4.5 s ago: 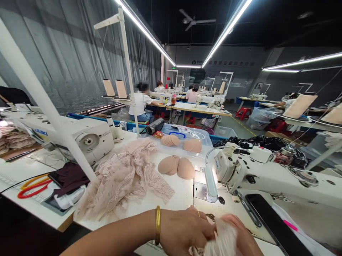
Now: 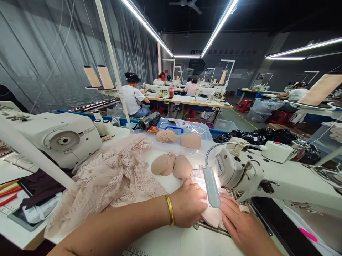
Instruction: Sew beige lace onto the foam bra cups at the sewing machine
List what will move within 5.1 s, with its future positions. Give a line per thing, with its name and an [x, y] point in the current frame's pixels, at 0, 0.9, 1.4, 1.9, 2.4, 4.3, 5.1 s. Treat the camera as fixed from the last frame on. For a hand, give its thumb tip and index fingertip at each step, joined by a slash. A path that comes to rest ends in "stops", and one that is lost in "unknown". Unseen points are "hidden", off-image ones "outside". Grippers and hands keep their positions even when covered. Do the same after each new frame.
foam bra cup with beige lace: [213, 210] [214, 206] [214, 204] [214, 204] [207, 192] [198, 183] [198, 183]
beige lace piece: hidden hidden hidden hidden hidden [163, 240] [162, 250]
left hand: [200, 215]/[198, 210] [197, 202]/[199, 204] [199, 202]/[200, 204] [198, 203]/[201, 205] [210, 227]/[202, 225] outside outside
right hand: [223, 213]/[214, 200] [224, 211]/[215, 200] [226, 209]/[221, 200] [227, 209]/[222, 197] [228, 223]/[223, 228] [176, 255]/[168, 240] [169, 254]/outside

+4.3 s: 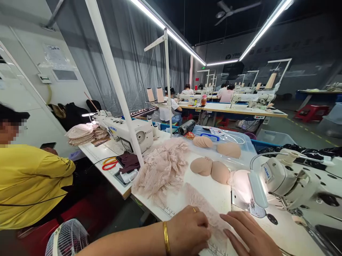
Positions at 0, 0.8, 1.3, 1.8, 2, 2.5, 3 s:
beige lace piece: [207, 217] [209, 225] [220, 230] [217, 238] [217, 230] [207, 222] [218, 224]
left hand: [207, 246]/[202, 236] outside/[206, 253] outside/[210, 242] [209, 224]/[204, 217] [211, 201]/[210, 198] [211, 195]/[210, 195] [209, 198]/[203, 204]
right hand: [220, 229]/[213, 215] [212, 229]/[211, 233] [245, 232]/[229, 216] outside/[224, 245] [236, 221]/[234, 237] [209, 248]/[208, 229] [240, 211]/[234, 218]

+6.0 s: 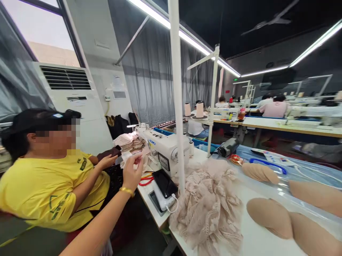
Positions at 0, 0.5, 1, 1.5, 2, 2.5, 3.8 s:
beige foam bra cup: [315, 238] [315, 238] [315, 238] [319, 235] [336, 251] outside outside
left hand: [143, 160]/[144, 157] [233, 190]/[226, 185] [284, 221]/[273, 207] [321, 243]/[319, 228] [315, 233]/[318, 231] outside outside

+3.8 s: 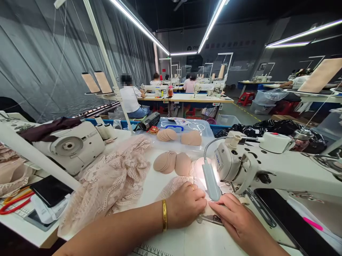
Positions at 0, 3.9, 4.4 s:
beige lace piece: [179, 188] [209, 251] [219, 233]
beige foam bra cup: [202, 199] [212, 235] [214, 214]
left hand: [202, 207]/[197, 207] outside [199, 231]/[197, 231]
right hand: [222, 211]/[210, 207] [222, 229]/[214, 228] [225, 209]/[212, 208]

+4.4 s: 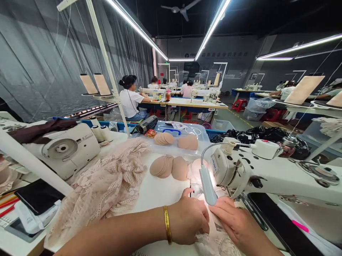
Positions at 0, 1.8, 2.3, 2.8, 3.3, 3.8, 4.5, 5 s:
beige lace piece: [215, 238] [213, 228] [213, 220] [210, 215] [213, 211] stops
beige foam bra cup: [211, 219] [209, 211] [205, 200] [204, 200] [206, 204] [206, 212] [205, 202] [205, 201]
left hand: [196, 237]/[194, 237] [190, 216]/[193, 213] [193, 206]/[196, 206] [193, 206]/[199, 205] [198, 234]/[197, 208] [195, 215]/[197, 215] [193, 202]/[195, 205] [193, 200]/[195, 203]
right hand: [221, 213]/[209, 212] [222, 216]/[223, 224] [227, 207]/[220, 204] [224, 216]/[215, 204] [226, 212]/[217, 207] [229, 213]/[222, 211] [220, 211]/[212, 196] [223, 209]/[216, 200]

